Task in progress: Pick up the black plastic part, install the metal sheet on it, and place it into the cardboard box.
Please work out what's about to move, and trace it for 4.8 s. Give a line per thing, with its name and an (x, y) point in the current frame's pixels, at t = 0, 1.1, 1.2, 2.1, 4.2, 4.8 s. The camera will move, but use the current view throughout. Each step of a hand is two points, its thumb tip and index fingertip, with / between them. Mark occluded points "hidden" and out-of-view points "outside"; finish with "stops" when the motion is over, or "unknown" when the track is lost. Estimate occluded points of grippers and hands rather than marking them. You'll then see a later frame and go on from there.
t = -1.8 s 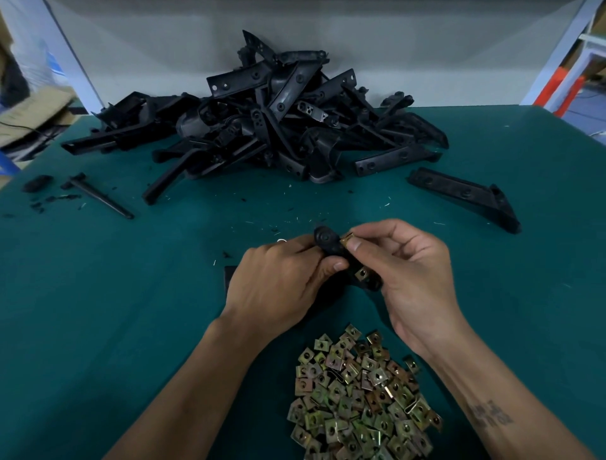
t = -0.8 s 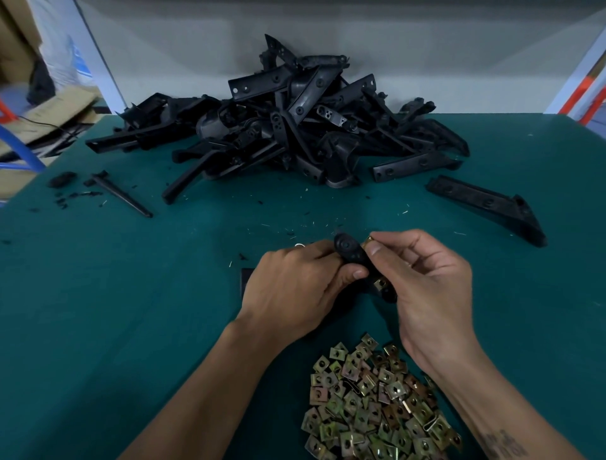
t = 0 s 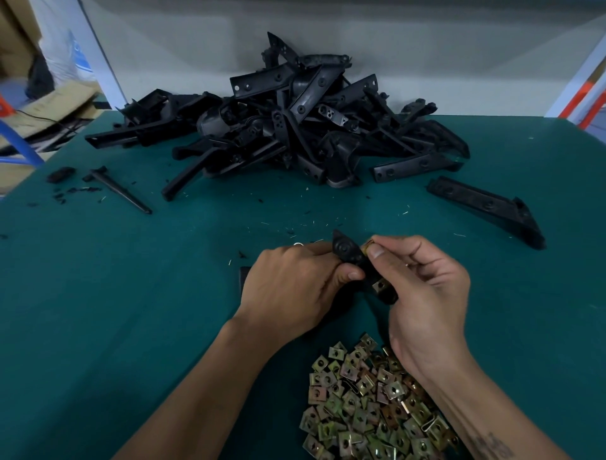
black plastic bracket: (361, 265) (353, 264) (353, 263) (348, 260) hidden hidden
small brass metal clip: (367, 245) (359, 247) (361, 248) (354, 245) hidden hidden
left hand: (361, 258)/(338, 271) (359, 257)/(328, 275) (358, 254)/(327, 273) (356, 254)/(335, 267) outside (325, 244)/(352, 244)
right hand: (366, 251)/(373, 241) (361, 253)/(367, 251) (364, 255)/(365, 254) (358, 249)/(358, 251) outside (563, 276)/(571, 245)

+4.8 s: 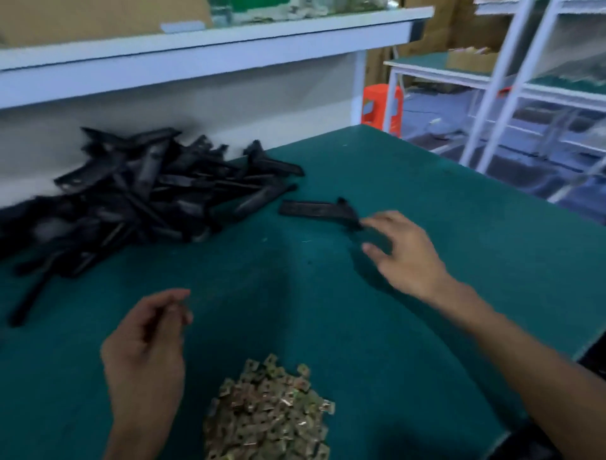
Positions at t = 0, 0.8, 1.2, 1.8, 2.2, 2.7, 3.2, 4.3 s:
black plastic bracket: (322, 211) (210, 258) (171, 302) (168, 331) (165, 330) (173, 336) (174, 337) (177, 332)
small brass metal clip: hidden hidden hidden (259, 363) (252, 341) (208, 276) (190, 301) hidden
left hand: (176, 304)/(193, 295) (156, 298)/(136, 267) (145, 270)/(170, 285) (151, 303)/(147, 300) (150, 291)/(149, 302) (178, 307)/(166, 303) (182, 304)/(172, 300) (176, 303)/(181, 298)
right hand: (365, 245)/(363, 222) (175, 296)/(182, 267) (202, 281)/(194, 284) (261, 370)/(254, 363) (254, 350)/(248, 347) (208, 291)/(206, 274) (191, 295)/(190, 289) (193, 292)/(206, 295)

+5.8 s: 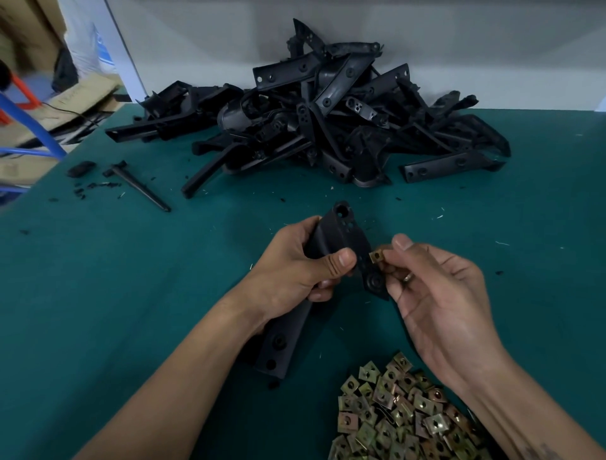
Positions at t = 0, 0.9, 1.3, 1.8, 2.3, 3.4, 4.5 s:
black plastic bracket: (312, 270) (312, 279) (310, 279) (319, 284) stops
small brass metal clip: (376, 256) (368, 264) (369, 267) (375, 281) stops
small brass metal clip: hidden (400, 361) (397, 322) (374, 240) (376, 241) (385, 236) (378, 238)
left hand: (353, 254)/(344, 247) (344, 229)/(348, 250) (347, 232)/(348, 256) (356, 251)/(355, 261) stops
right hand: (397, 245)/(386, 263) (400, 374)/(389, 355) (395, 329)/(395, 320) (383, 247)/(383, 241) (386, 245)/(384, 221) (392, 238)/(375, 233) (382, 246)/(383, 242)

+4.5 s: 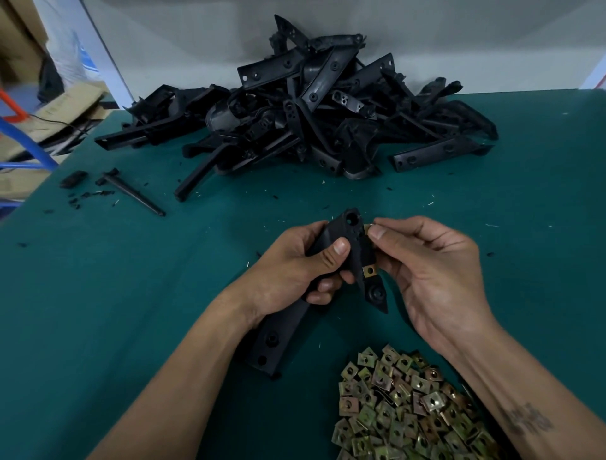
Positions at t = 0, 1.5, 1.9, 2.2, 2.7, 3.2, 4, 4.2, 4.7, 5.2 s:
black plastic bracket: (313, 277) (304, 259) outside hidden hidden hidden hidden hidden hidden hidden
black plastic bracket: (438, 153) (438, 153) (438, 153) (438, 153) (438, 153) (438, 153) (465, 150) (416, 176) (371, 171) (235, 103)
small brass metal clip: (369, 271) (349, 225) outside hidden hidden hidden hidden hidden hidden hidden
small brass metal clip: (368, 229) (325, 195) outside hidden hidden hidden hidden hidden hidden hidden
left hand: (348, 242)/(350, 255) (320, 205)/(331, 224) unknown
right hand: (373, 236)/(374, 232) (399, 220)/(355, 199) outside unknown

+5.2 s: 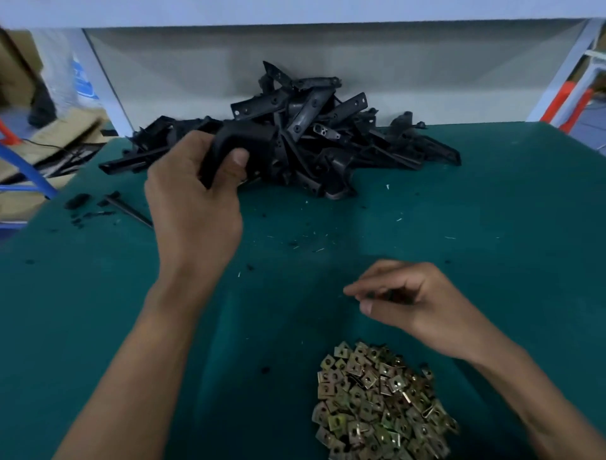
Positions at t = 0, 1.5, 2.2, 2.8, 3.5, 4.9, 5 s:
black plastic bracket: (232, 142) (288, 267) (281, 261) stops
small brass metal clip: hidden (359, 311) (354, 234) (345, 251) (345, 243) (336, 248) (335, 250)
left hand: (235, 143)/(235, 153) (313, 253)/(314, 247) (311, 245)/(293, 252) (310, 245)/(291, 257) (315, 249)/(296, 260) (315, 252)/(302, 256) (315, 251)/(300, 255)
right hand: (361, 302)/(346, 292) (367, 308)/(368, 307) (354, 247)/(350, 233) (347, 255)/(345, 244) (351, 255)/(342, 240) (342, 252)/(345, 248) (341, 254)/(343, 250)

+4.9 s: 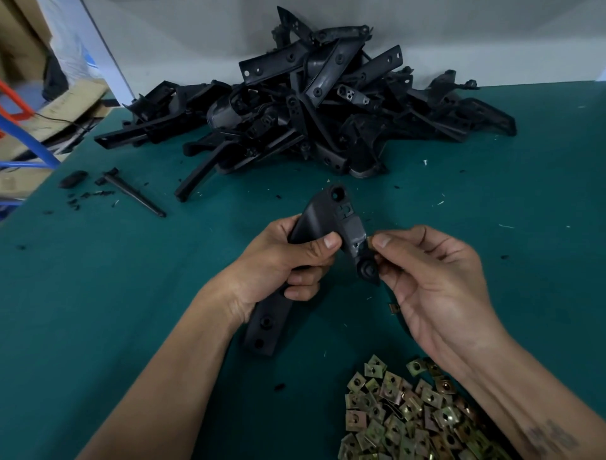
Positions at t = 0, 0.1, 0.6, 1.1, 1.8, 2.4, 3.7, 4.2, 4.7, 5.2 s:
black plastic bracket: (301, 256) (299, 255) (299, 255) (296, 254) (305, 256) (310, 267) (311, 266) (311, 263) (305, 264) (302, 262)
small brass metal clip: (370, 242) (369, 244) (367, 245) (355, 249) (365, 252) (372, 267) (373, 267) (373, 266) (371, 269) (365, 265)
small brass metal clip: (395, 308) (395, 308) (395, 308) (395, 308) (392, 273) (383, 222) (377, 225) (373, 222) (369, 222) (352, 222)
left hand: (341, 245)/(325, 250) (341, 243)/(322, 249) (341, 244)/(329, 248) (340, 244)/(329, 250) (339, 236)/(318, 255) (344, 236)/(327, 256) (347, 236)/(340, 254) (344, 234)/(334, 255) (343, 236)/(343, 263) (339, 231)/(340, 263)
right hand: (377, 247)/(381, 242) (376, 249)/(379, 245) (377, 252)/(378, 246) (387, 252)/(370, 259) (395, 279)/(395, 275) (388, 233)/(384, 220) (383, 228)/(384, 221) (385, 222)/(386, 223) (381, 229)/(386, 232) (376, 249)/(364, 232)

